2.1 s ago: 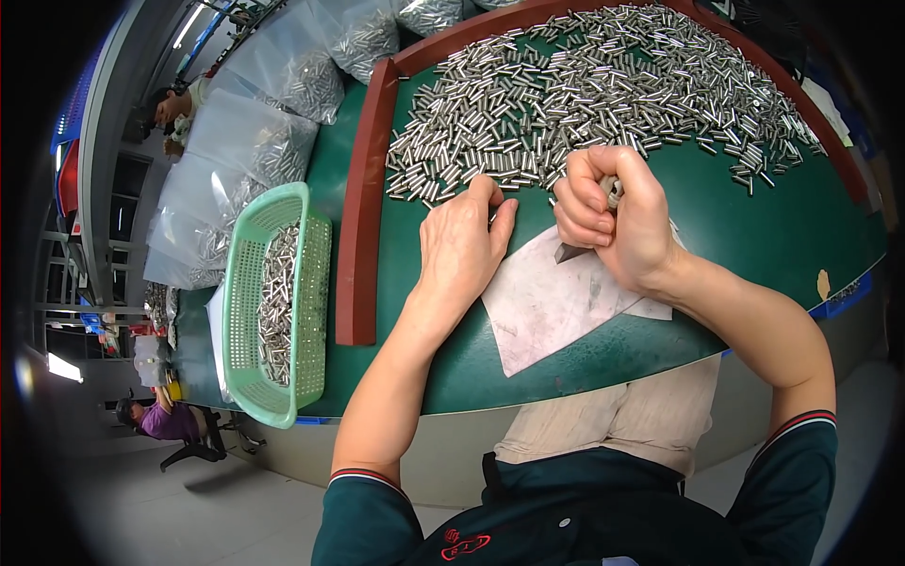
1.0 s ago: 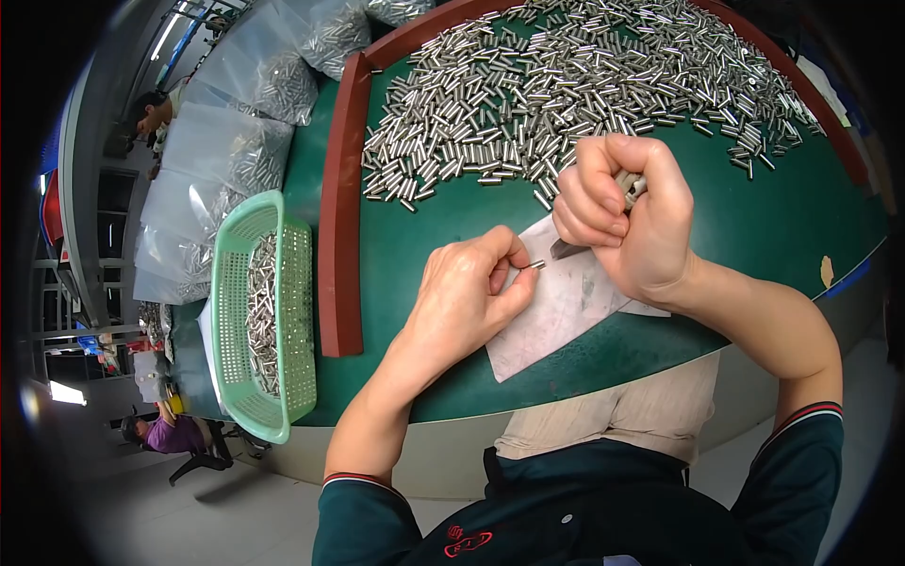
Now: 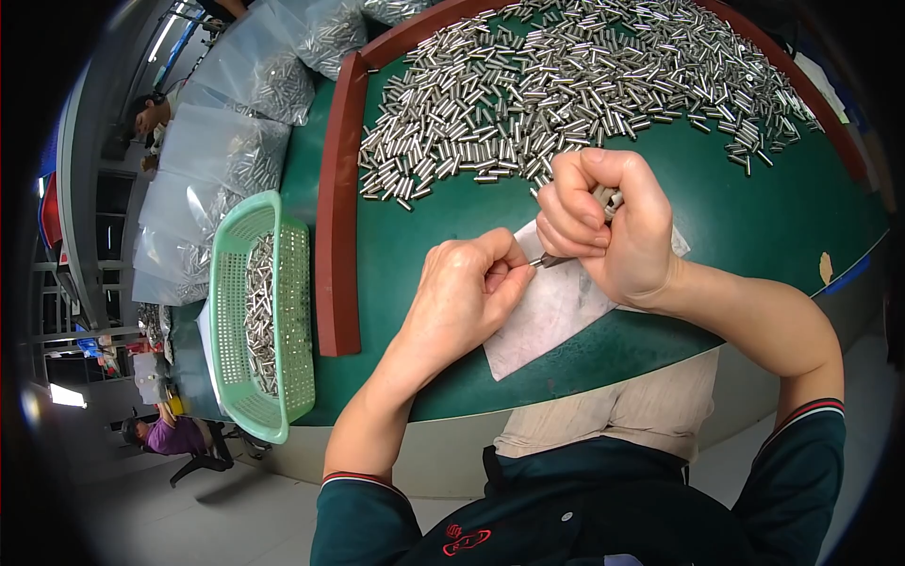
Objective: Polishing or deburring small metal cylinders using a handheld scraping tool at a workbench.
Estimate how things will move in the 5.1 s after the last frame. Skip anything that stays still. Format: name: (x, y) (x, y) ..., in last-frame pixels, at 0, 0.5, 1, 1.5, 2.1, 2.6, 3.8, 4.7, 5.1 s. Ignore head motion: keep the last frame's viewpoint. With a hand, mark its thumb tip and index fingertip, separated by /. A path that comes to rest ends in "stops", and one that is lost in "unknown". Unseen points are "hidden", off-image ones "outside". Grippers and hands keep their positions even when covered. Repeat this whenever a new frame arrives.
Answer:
metal scraping tool: (580, 232) (573, 236) (577, 228) (578, 225) (591, 211) (576, 222) hidden (592, 253) (589, 239)
small steel cylinder: (533, 263) (532, 258) (433, 216) hidden hidden hidden hidden hidden hidden
small steel cylinder: hidden hidden hidden (489, 190) (527, 249) (529, 250) hidden (466, 220) hidden
left hand: (516, 274)/(505, 275) (516, 264)/(503, 268) (422, 180)/(448, 191) (481, 197)/(467, 189) (512, 258)/(498, 259) (513, 260)/(499, 261) (481, 258)/(474, 259) (451, 212)/(479, 203) (436, 199)/(428, 196)
right hand: (580, 157)/(600, 217) (573, 160)/(592, 225) (574, 150)/(598, 212) (571, 148)/(595, 207) (601, 128)/(620, 195) (584, 141)/(601, 204) (504, 193)/(510, 213) (570, 348)/(591, 326) (586, 331)/(608, 303)

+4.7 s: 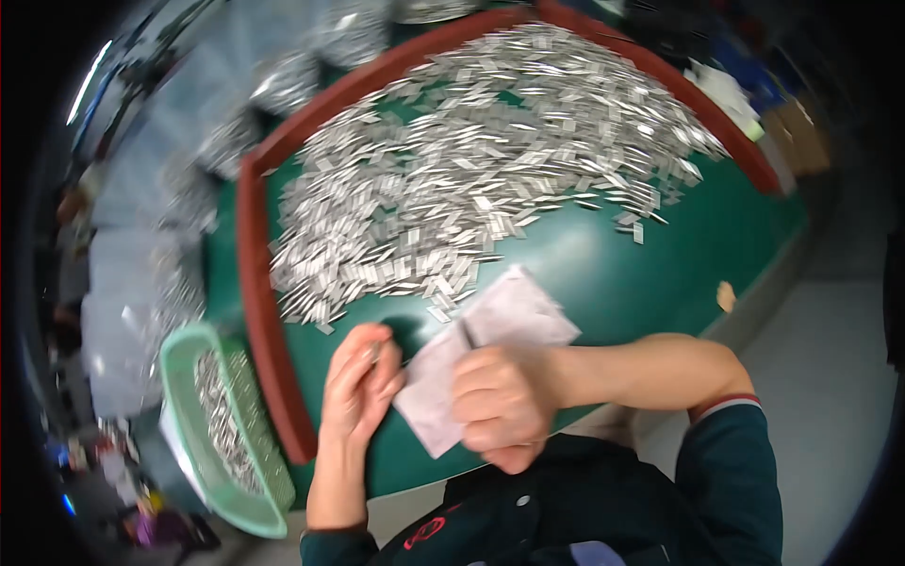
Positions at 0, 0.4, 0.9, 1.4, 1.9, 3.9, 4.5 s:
metal scraping tool: (484, 368) (479, 361) (477, 366) (466, 354) (458, 356) hidden (460, 356)
small steel cylinder: hidden hidden (367, 301) (433, 360) (435, 358) hidden hidden
small steel cylinder: hidden hidden hidden hidden hidden (324, 327) (434, 361)
left hand: (361, 349)/(382, 332) (345, 321)/(337, 319) (367, 311)/(360, 308) (427, 367)/(420, 366) (425, 368)/(417, 366) (319, 335)/(310, 333) (423, 371)/(417, 373)
right hand: (479, 446)/(491, 430) (490, 429)/(501, 413) (487, 423)/(497, 409) (477, 301)/(496, 346) (460, 302)/(481, 344) unknown

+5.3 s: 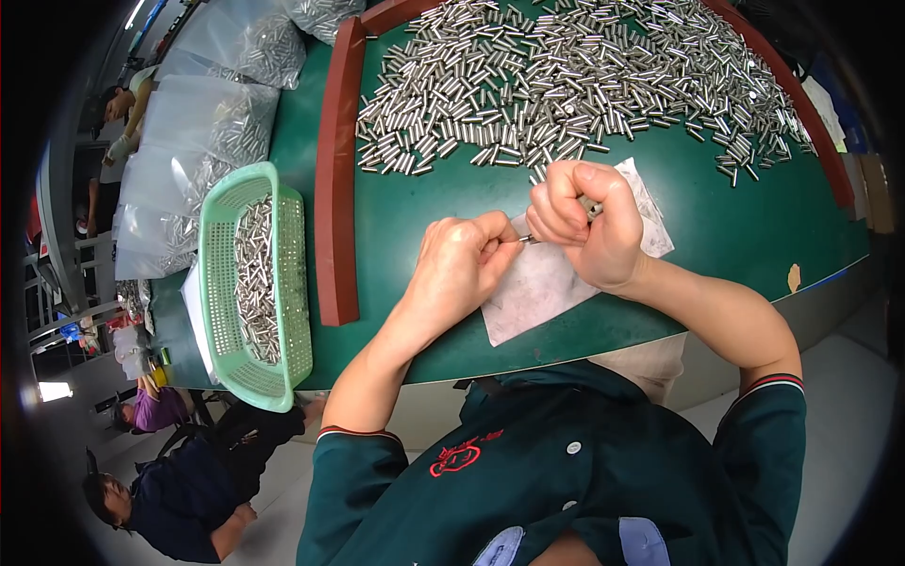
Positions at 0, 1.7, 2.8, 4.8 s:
metal scraping tool: (564, 224) (586, 207) (575, 215) (576, 216)
small steel cylinder: hidden (502, 213) (530, 238) hidden
left hand: (511, 245)/(503, 245) (487, 221)/(483, 219) (513, 248)/(508, 246) (490, 173)/(484, 160)
right hand: (575, 165)/(584, 220) (605, 140)/(616, 198) (590, 150)/(600, 207) (578, 152)/(592, 206)

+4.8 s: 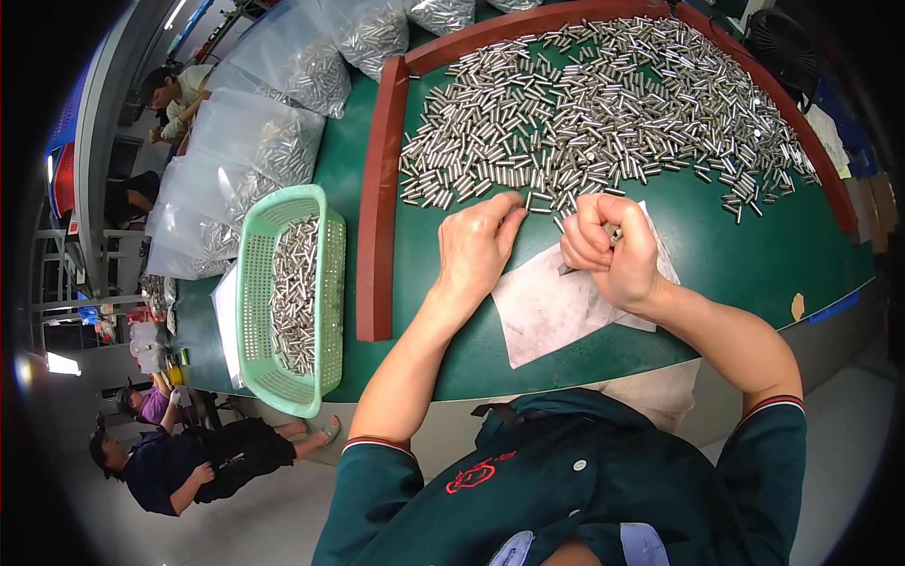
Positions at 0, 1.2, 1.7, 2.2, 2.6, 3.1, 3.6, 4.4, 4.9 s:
small steel cylinder: (527, 202) (532, 272) (544, 277) (545, 277) (544, 277) (507, 233) hidden hidden hidden
left hand: (519, 213)/(514, 201) (522, 279)/(516, 274) (532, 281)/(524, 279) (533, 283)/(525, 281) (532, 281)/(526, 283) (495, 233)/(501, 241) (473, 210)/(484, 230) (530, 271)/(523, 269) (527, 273)/(523, 271)

